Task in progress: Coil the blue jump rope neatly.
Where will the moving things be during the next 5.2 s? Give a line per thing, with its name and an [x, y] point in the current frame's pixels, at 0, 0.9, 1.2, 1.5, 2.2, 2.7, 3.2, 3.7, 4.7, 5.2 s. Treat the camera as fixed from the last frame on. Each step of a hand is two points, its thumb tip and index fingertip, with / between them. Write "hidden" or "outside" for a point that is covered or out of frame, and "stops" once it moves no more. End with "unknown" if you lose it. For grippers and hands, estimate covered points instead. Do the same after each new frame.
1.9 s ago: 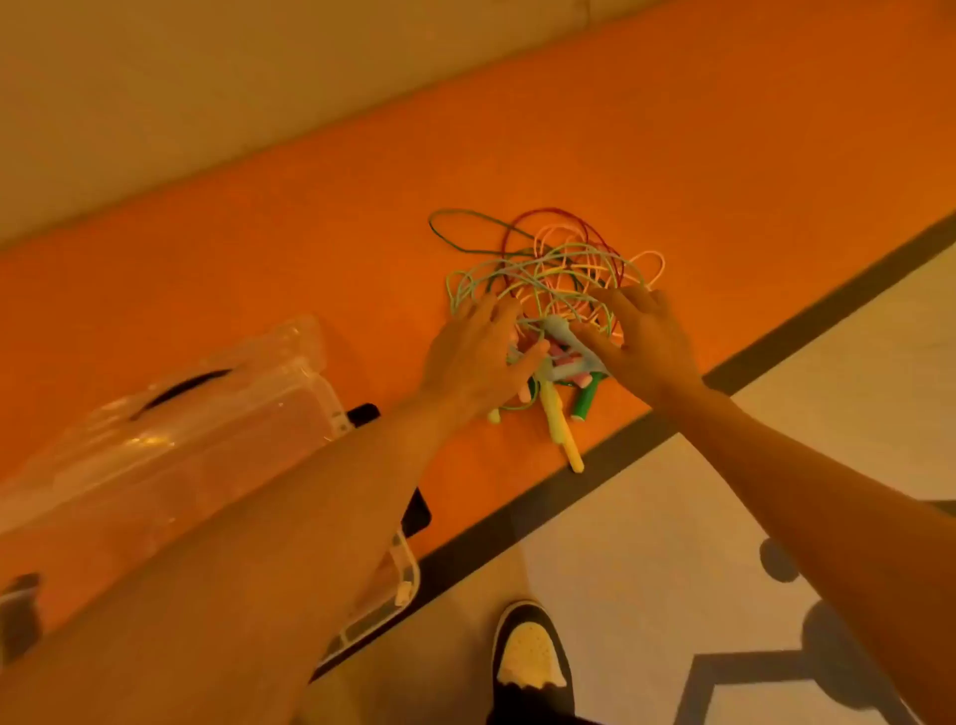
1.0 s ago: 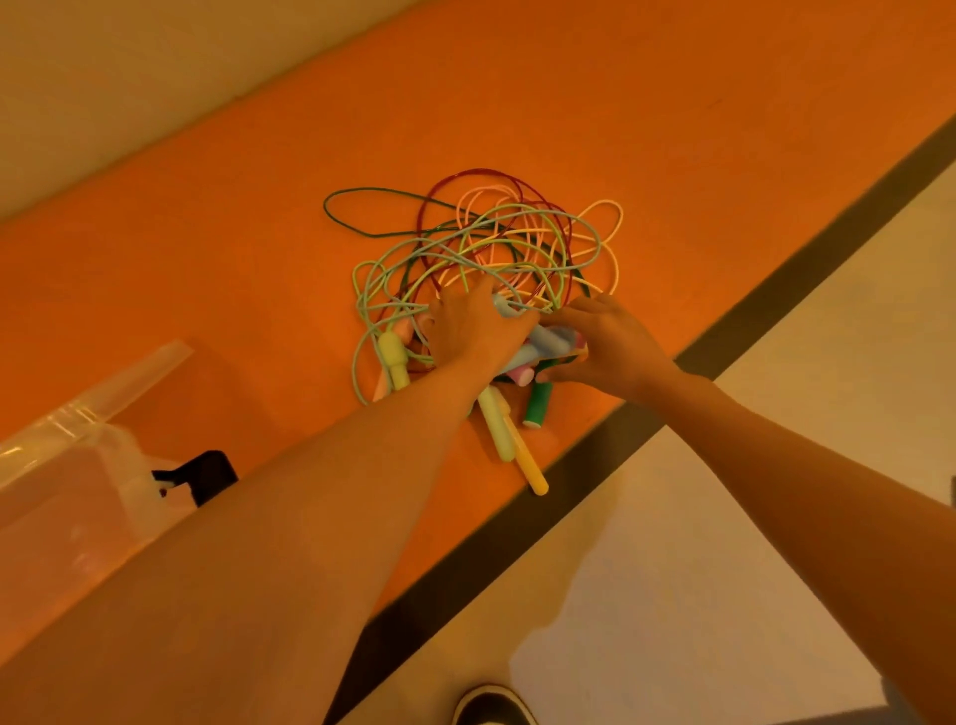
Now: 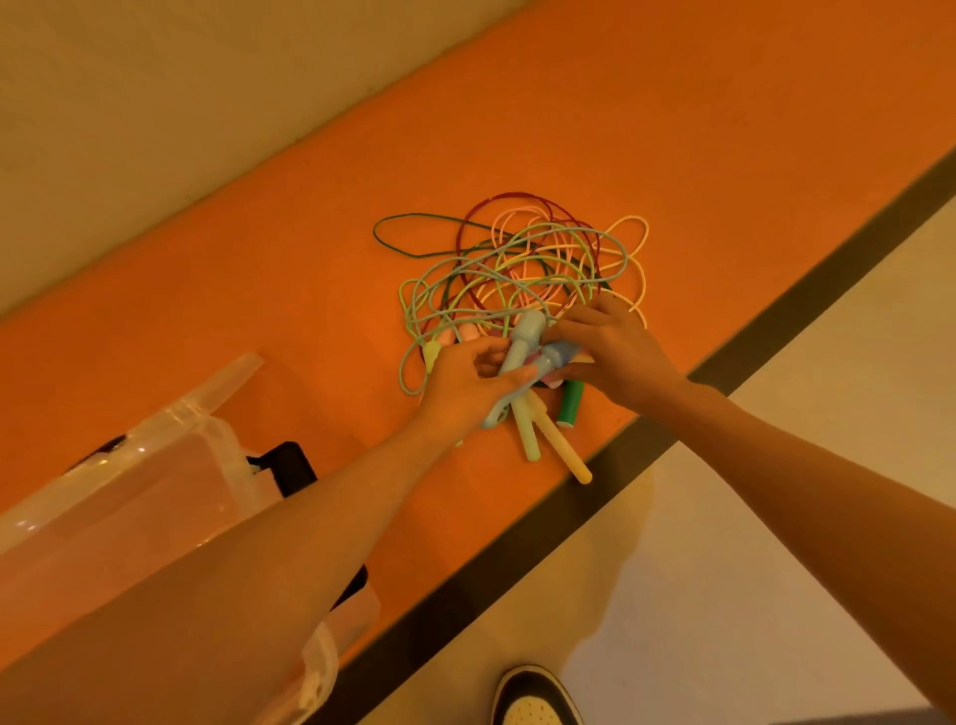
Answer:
light blue jump rope: [523, 356] [277, 302] [140, 353] [238, 433] [91, 316] [4, 230] [192, 255] [184, 356] [4, 230] outside

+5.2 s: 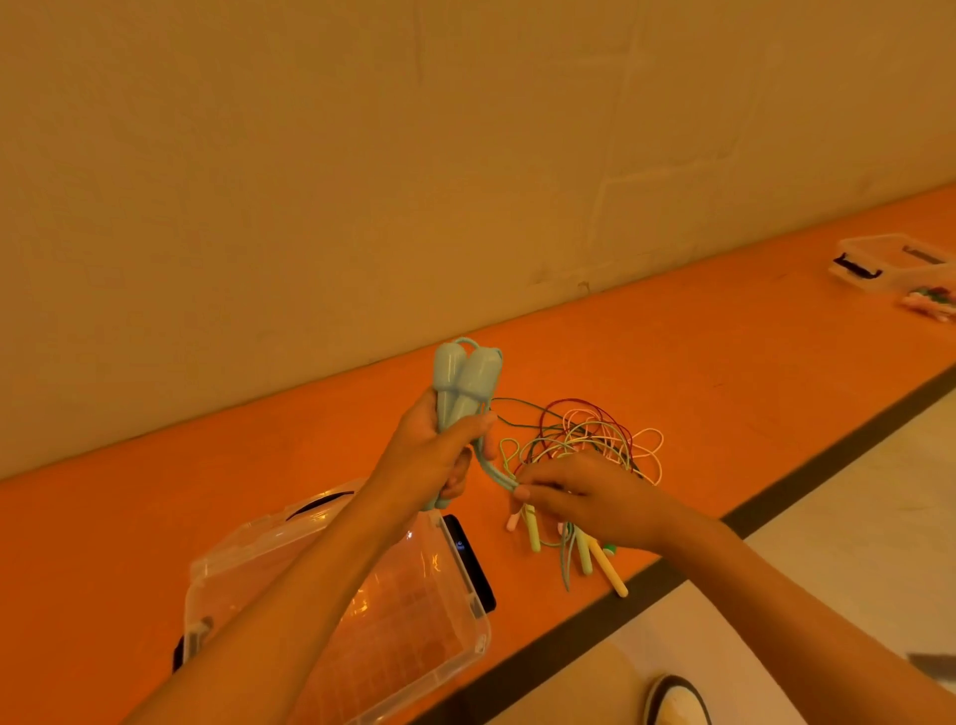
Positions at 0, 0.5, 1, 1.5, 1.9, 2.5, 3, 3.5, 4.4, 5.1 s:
light blue jump rope: [465, 387] [473, 414] [497, 430] [567, 490] [572, 507] [575, 516] [570, 513] [559, 538] [423, 406] [489, 472]
left hand: [487, 415]/[478, 412] [492, 435]/[470, 431] [509, 451]/[484, 449] [549, 481]/[553, 505] [584, 545]/[559, 512] [576, 565]/[581, 449] [566, 558]/[583, 431] [533, 571]/[587, 482] [445, 429]/[430, 363] [507, 503]/[488, 418]
right hand: [511, 489]/[511, 511] [572, 468]/[572, 480] [578, 444]/[579, 446] [591, 428]/[590, 433] [567, 442]/[566, 445] [584, 449]/[584, 463] [584, 426]/[587, 438] [617, 420]/[615, 429] [552, 509]/[539, 521] [542, 417]/[540, 423]

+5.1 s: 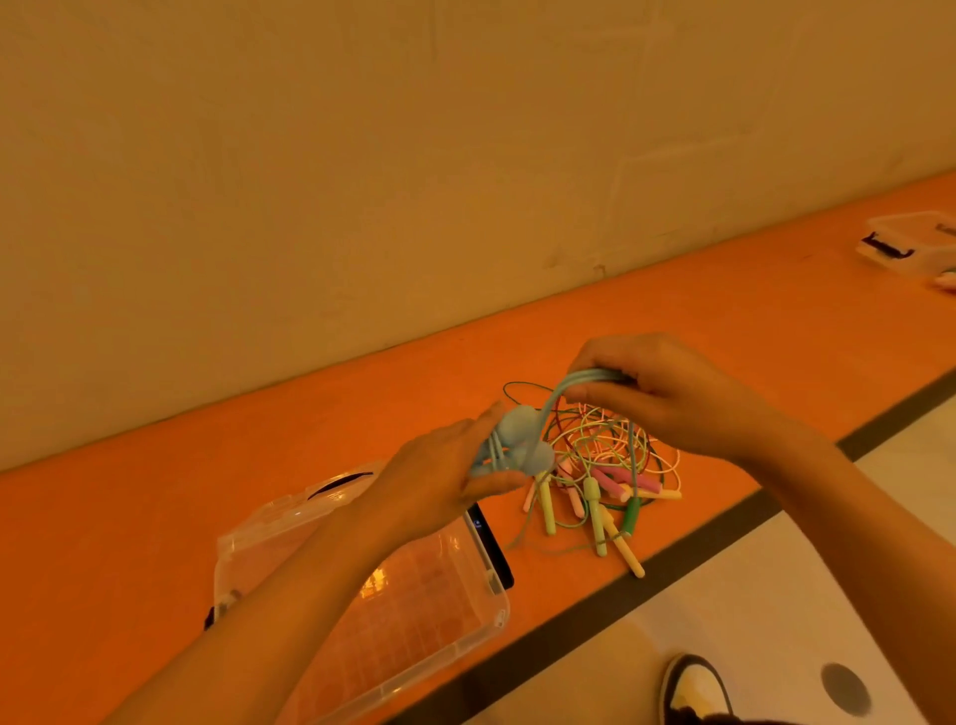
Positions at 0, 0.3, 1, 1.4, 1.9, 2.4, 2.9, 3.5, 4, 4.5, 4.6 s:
light blue jump rope: [511, 445] [588, 494] [623, 551] [591, 530] [523, 498] [539, 552] [532, 518] [417, 401] [393, 404] [515, 468] [536, 486]
left hand: [530, 475]/[508, 395] [604, 516]/[584, 405] [650, 603]/[679, 482] [603, 575]/[629, 462] [529, 543]/[553, 435] [534, 586]/[583, 488] [535, 554]/[554, 440] [442, 420]/[414, 351] [419, 420]/[383, 353] [536, 493]/[519, 439] [548, 505]/[541, 426]
right hand: [565, 389]/[562, 395] [584, 369]/[588, 361] [553, 395]/[568, 401] [588, 396]/[590, 406] [651, 372]/[644, 388] [616, 359]/[619, 377] [574, 392]/[575, 401] [549, 480]/[540, 491] [512, 475]/[509, 472] [486, 402]/[491, 410] [497, 391]/[504, 403]

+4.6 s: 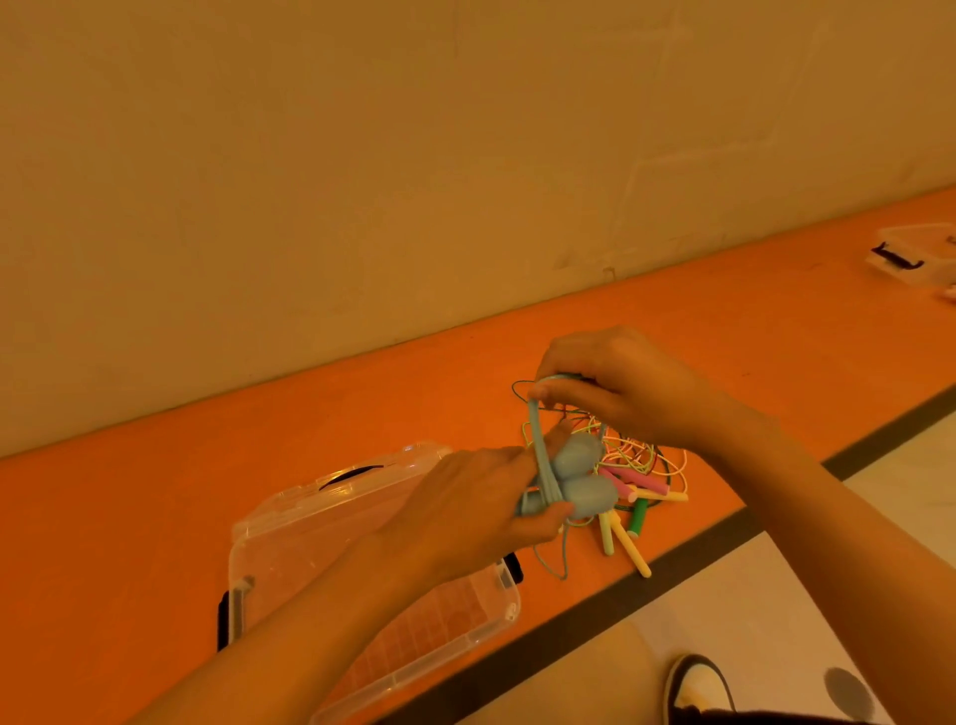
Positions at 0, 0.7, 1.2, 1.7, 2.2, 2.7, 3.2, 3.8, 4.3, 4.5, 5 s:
light blue jump rope: [562, 478] [597, 528] [568, 516] [525, 472] [581, 533] [633, 578] [591, 556] [517, 432] [424, 369] [418, 377] [446, 415]
left hand: [572, 498]/[564, 421] [622, 570]/[646, 452] [586, 556]/[612, 451] [544, 511]/[561, 404] [595, 562]/[632, 463] [650, 616]/[700, 496] [604, 593]/[648, 482] [537, 468]/[530, 357] [439, 379]/[410, 312] [432, 387]/[406, 325] [464, 412]/[444, 362]
right hand: [529, 384]/[532, 396] [529, 402]/[563, 427] [549, 411]/[569, 429] [648, 385]/[652, 405] [593, 306]/[597, 330] [579, 323]/[582, 349] [603, 389]/[614, 402] [642, 399]/[631, 411] [573, 489]/[571, 501] [550, 501]/[550, 506] [517, 470]/[528, 474]

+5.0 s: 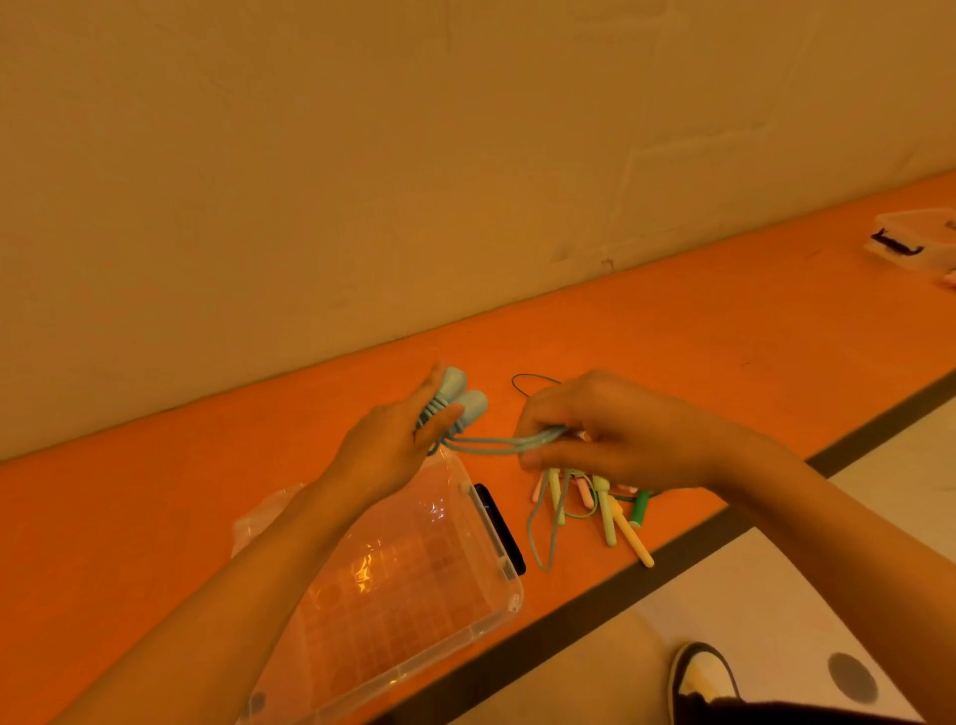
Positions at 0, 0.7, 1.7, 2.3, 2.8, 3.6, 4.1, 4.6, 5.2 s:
light blue jump rope: [445, 407] [558, 492] [576, 519] [627, 568] [598, 519] [621, 551] [587, 510] [438, 386] [461, 424]
left hand: [463, 403]/[442, 355] [571, 514]/[557, 457] [583, 545]/[584, 434] [636, 614]/[689, 551] [602, 575]/[641, 510] [639, 596]/[670, 545] [586, 566]/[631, 500] [453, 401]/[444, 341] [483, 454]/[453, 367]
right hand: [517, 459]/[528, 463] [534, 371]/[554, 394] [640, 296]/[645, 317] [597, 304]/[601, 325] [607, 334]/[611, 357] [606, 324]/[601, 335] [591, 388]/[596, 407] [561, 465]/[550, 484] [506, 454]/[529, 451]

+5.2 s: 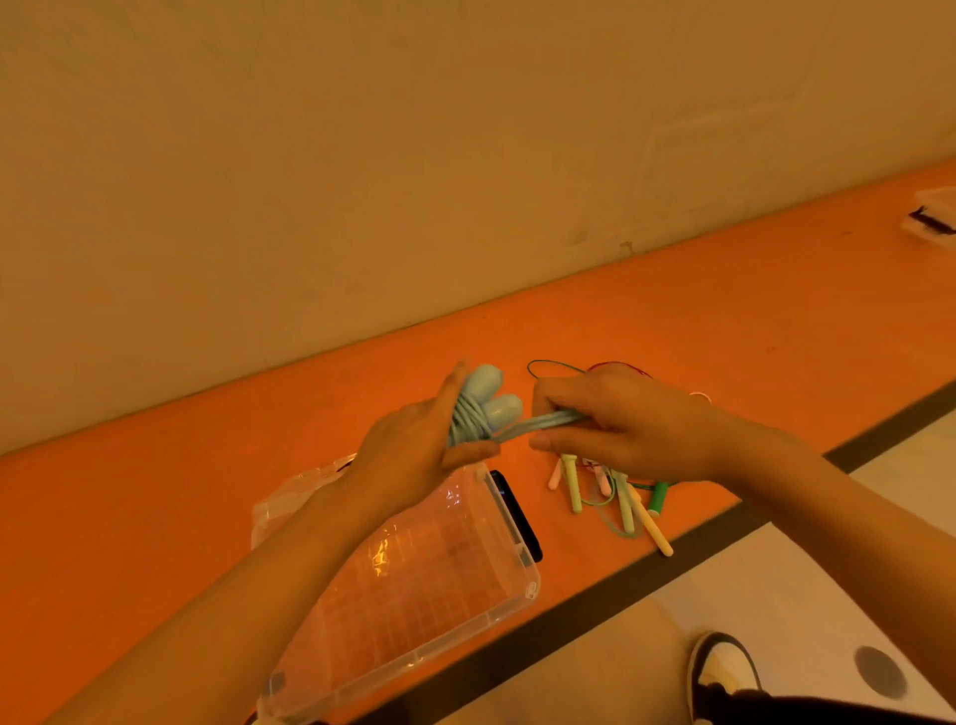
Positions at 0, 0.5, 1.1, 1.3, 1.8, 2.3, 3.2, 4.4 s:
light blue jump rope: [478, 410] [601, 476] [633, 529] [609, 520] [562, 481] [634, 543] [465, 386] [614, 541]
left hand: [501, 440]/[469, 351] [616, 511]/[587, 384] [641, 585]/[690, 486] [615, 563]/[648, 452] [567, 525]/[595, 410] [631, 591]/[680, 478] [484, 398]/[447, 333] [616, 579]/[661, 495]
right hand: [526, 440]/[550, 438] [569, 389]/[582, 390] [538, 418]/[576, 436] [561, 420]/[590, 432] [676, 355]/[675, 380] [610, 365]/[644, 390] [543, 491]/[552, 506] [622, 444]/[627, 459]

